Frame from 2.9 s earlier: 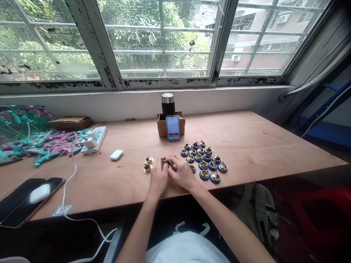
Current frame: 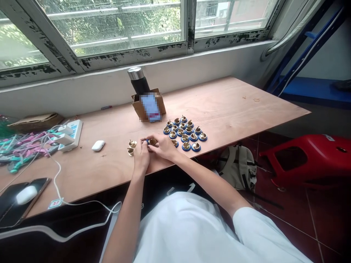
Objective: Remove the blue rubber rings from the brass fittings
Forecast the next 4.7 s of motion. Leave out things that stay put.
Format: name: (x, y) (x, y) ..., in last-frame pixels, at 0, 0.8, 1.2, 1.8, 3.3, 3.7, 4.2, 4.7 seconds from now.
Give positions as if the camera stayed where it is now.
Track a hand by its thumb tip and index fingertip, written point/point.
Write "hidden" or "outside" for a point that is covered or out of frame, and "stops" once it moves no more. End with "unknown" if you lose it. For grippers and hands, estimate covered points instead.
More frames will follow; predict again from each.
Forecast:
left hand: (145, 141)/(149, 140) (147, 141)/(149, 140) (148, 141)/(149, 139) (148, 141)/(150, 140) (149, 142)/(150, 140) (145, 142)/(151, 142) (146, 143)/(151, 145) (148, 143)/(151, 149)

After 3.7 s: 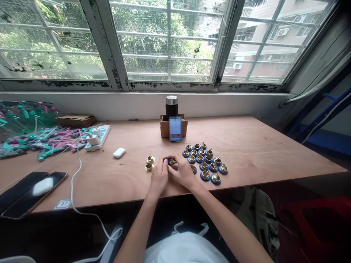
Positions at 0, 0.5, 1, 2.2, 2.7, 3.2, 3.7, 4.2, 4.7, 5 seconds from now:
brass fitting: (173, 162) (174, 163) (174, 165) (157, 160) (159, 162) (158, 161) stops
blue rubber ring: (170, 162) (171, 163) (171, 165) (181, 154) (179, 155) (175, 156) stops
left hand: (167, 159)/(171, 160) (168, 160)/(171, 164) (168, 161)/(170, 168) (164, 157)/(156, 155) (165, 161)/(163, 158) (162, 162)/(161, 159) stops
right hand: (169, 165)/(167, 159) (171, 166)/(169, 160) (170, 166)/(170, 162) (179, 157)/(176, 151) (177, 160)/(174, 157) (175, 159)/(172, 157) (179, 160)/(172, 154) (179, 161)/(173, 157) stops

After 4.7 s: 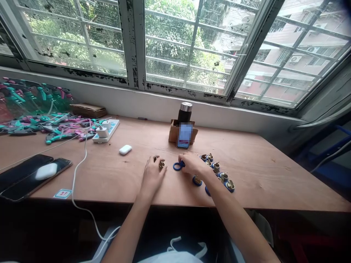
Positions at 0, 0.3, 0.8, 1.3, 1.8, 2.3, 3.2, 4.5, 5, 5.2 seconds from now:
brass fitting: hidden hidden hidden hidden hidden (199, 167) (190, 165) (187, 169) stops
blue rubber ring: hidden hidden hidden hidden hidden (197, 171) (186, 165) (183, 168) stops
left hand: (165, 166)/(165, 161) (165, 166)/(165, 161) (165, 166)/(165, 161) (165, 166)/(166, 161) (165, 166)/(166, 161) (166, 166)/(166, 160) (184, 168)/(186, 174) (182, 169)/(185, 170) stops
right hand: (185, 168)/(180, 163) (184, 167)/(180, 163) (182, 173)/(176, 163) (177, 168)/(174, 163) (177, 167)/(175, 161) (199, 163)/(195, 159) (188, 169)/(187, 162) (183, 174)/(180, 166) stops

